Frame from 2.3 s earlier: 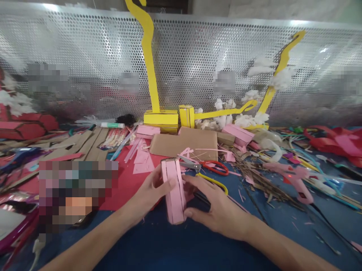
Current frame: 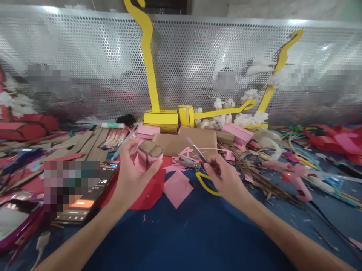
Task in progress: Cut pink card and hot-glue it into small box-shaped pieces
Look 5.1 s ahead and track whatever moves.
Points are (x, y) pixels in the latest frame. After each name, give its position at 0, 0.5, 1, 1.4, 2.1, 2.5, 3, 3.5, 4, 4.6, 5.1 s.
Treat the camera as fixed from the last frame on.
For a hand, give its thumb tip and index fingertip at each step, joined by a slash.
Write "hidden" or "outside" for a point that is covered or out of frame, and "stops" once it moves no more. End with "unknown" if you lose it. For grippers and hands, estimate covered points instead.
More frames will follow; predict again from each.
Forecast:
pink-covered cardboard box: (149, 156) (102, 188) stops
metal craft knife: (201, 155) (206, 150) (214, 154) (213, 156) (220, 147) (215, 168) (210, 174) (196, 188) stops
pink card sheet: (178, 188) (184, 187) (180, 187) (181, 188) (184, 175) (179, 181) (179, 189) (180, 195) stops
left hand: (160, 163)/(137, 140) (182, 199)/(190, 182) (180, 194)/(176, 174) (180, 186)/(177, 180) (176, 167)/(175, 168) (170, 177)/(171, 166) (173, 178)/(176, 180) (174, 183)/(178, 181) (172, 189)/(179, 177) stops
right hand: (206, 164)/(209, 168) (214, 155)/(214, 156) (218, 155)/(214, 154) (215, 157)/(210, 156) (230, 152)/(221, 144) (218, 163)/(211, 167) (201, 174)/(199, 179) (189, 193)/(185, 191) (191, 192)/(186, 190) (190, 190)/(185, 187) (190, 191)/(185, 191)

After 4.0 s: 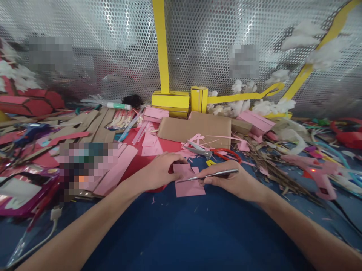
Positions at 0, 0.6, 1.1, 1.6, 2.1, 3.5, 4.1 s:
metal craft knife: (209, 175) (210, 174) (211, 175) (215, 174) stops

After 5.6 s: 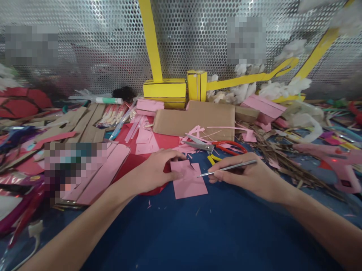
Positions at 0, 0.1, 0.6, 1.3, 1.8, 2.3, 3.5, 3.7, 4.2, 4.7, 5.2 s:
metal craft knife: (228, 168) (228, 168) (230, 167) (232, 166) (238, 189) (222, 228) (345, 218) (229, 163) (236, 165) (264, 152) (221, 179)
pink card sheet: (189, 181) (189, 181) (189, 181) (189, 181) (187, 185) (181, 191) (180, 198) (185, 201) (211, 176) (261, 149) (189, 247)
small pink card square: hidden hidden hidden hidden hidden hidden hidden hidden hidden (176, 154) (173, 145)
left hand: (183, 173)/(188, 160) (183, 173)/(188, 159) (182, 174)/(187, 159) (182, 174)/(187, 159) (188, 172)/(187, 161) (191, 175)/(187, 161) (183, 166)/(185, 155) (184, 159)/(184, 150) (196, 167)/(180, 178) (178, 153)/(167, 163) (170, 146)/(171, 148)
right hand: (214, 173)/(209, 174) (214, 173)/(209, 174) (216, 172)/(212, 173) (219, 172)/(215, 172) (217, 185)/(215, 194) (208, 217)/(200, 220) (259, 175)/(236, 152) (205, 160)/(201, 150) (207, 156)/(217, 166) (234, 138)/(239, 151) (219, 166)/(195, 154)

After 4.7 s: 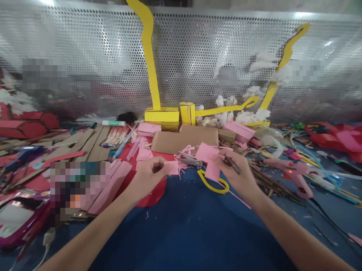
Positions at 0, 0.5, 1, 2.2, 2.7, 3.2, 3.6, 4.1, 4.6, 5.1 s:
pink-covered cardboard box: (105, 186) (105, 186) (105, 186) (172, 164) (177, 168) (185, 183) (181, 182) (186, 182) (186, 176) (183, 176)
metal craft knife: (232, 164) (206, 188) (202, 197) stops
pink card sheet: (210, 160) (179, 220) stops
small pink card square: (171, 168) (169, 161) (189, 179) (196, 180) (208, 167) (206, 174) (193, 194) (195, 196) (194, 189) (191, 187)
left hand: (173, 168)/(164, 176) (166, 161)/(167, 163) (160, 181)/(156, 164) (164, 154)/(171, 152) (178, 173)/(172, 151) (189, 194)/(188, 164) (190, 202)/(189, 167) (183, 195)/(190, 158) (178, 193)/(193, 191) (176, 189)/(192, 183)
right hand: (212, 155)/(218, 164) (205, 177)/(186, 168) (193, 178)/(194, 181) (200, 178)/(197, 184) (210, 168)/(206, 176) (209, 174)/(202, 182) (201, 189)/(197, 188) (201, 191)/(199, 193) (202, 185)/(201, 180) (202, 188)/(204, 172)

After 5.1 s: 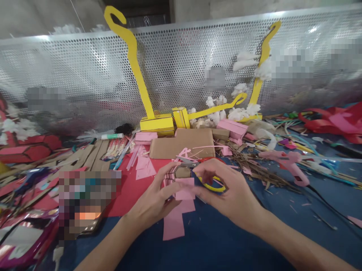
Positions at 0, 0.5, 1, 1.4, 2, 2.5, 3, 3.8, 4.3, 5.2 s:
pink-covered cardboard box: (179, 179) (178, 179) (178, 179) (177, 179) (177, 180) (177, 177) (175, 175) (181, 176) (176, 172) (182, 177)
small pink card square: (185, 189) (185, 191) (184, 192) (184, 191) (184, 191) (185, 188) (184, 183) (187, 189) (181, 182) (186, 189)
right hand: (194, 189)/(194, 174) (186, 200)/(184, 181) (187, 200)/(184, 182) (186, 201)/(184, 177) (186, 199)/(185, 180) (189, 197)/(189, 178) (190, 183)/(194, 187) (190, 182)/(195, 185) (191, 182)/(196, 189) (195, 182)/(200, 186)

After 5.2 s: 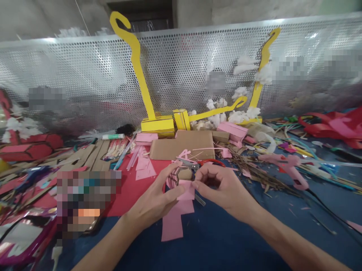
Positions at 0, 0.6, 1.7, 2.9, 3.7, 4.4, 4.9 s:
pink-covered cardboard box: (181, 178) (183, 179) (173, 177) (172, 183) (171, 190) stops
small pink card square: (186, 190) (189, 193) (188, 179) (184, 181) (182, 187) stops
left hand: (171, 193)/(187, 188) (174, 192)/(188, 185) (172, 188)/(181, 179) (173, 192)/(181, 188) (170, 195)/(181, 184) (171, 197)/(182, 188) (170, 194)/(179, 185)
right hand: (194, 183)/(199, 187) (197, 185)/(201, 188) (186, 192)/(187, 179) (194, 187)/(186, 188) (197, 196)/(182, 194) stops

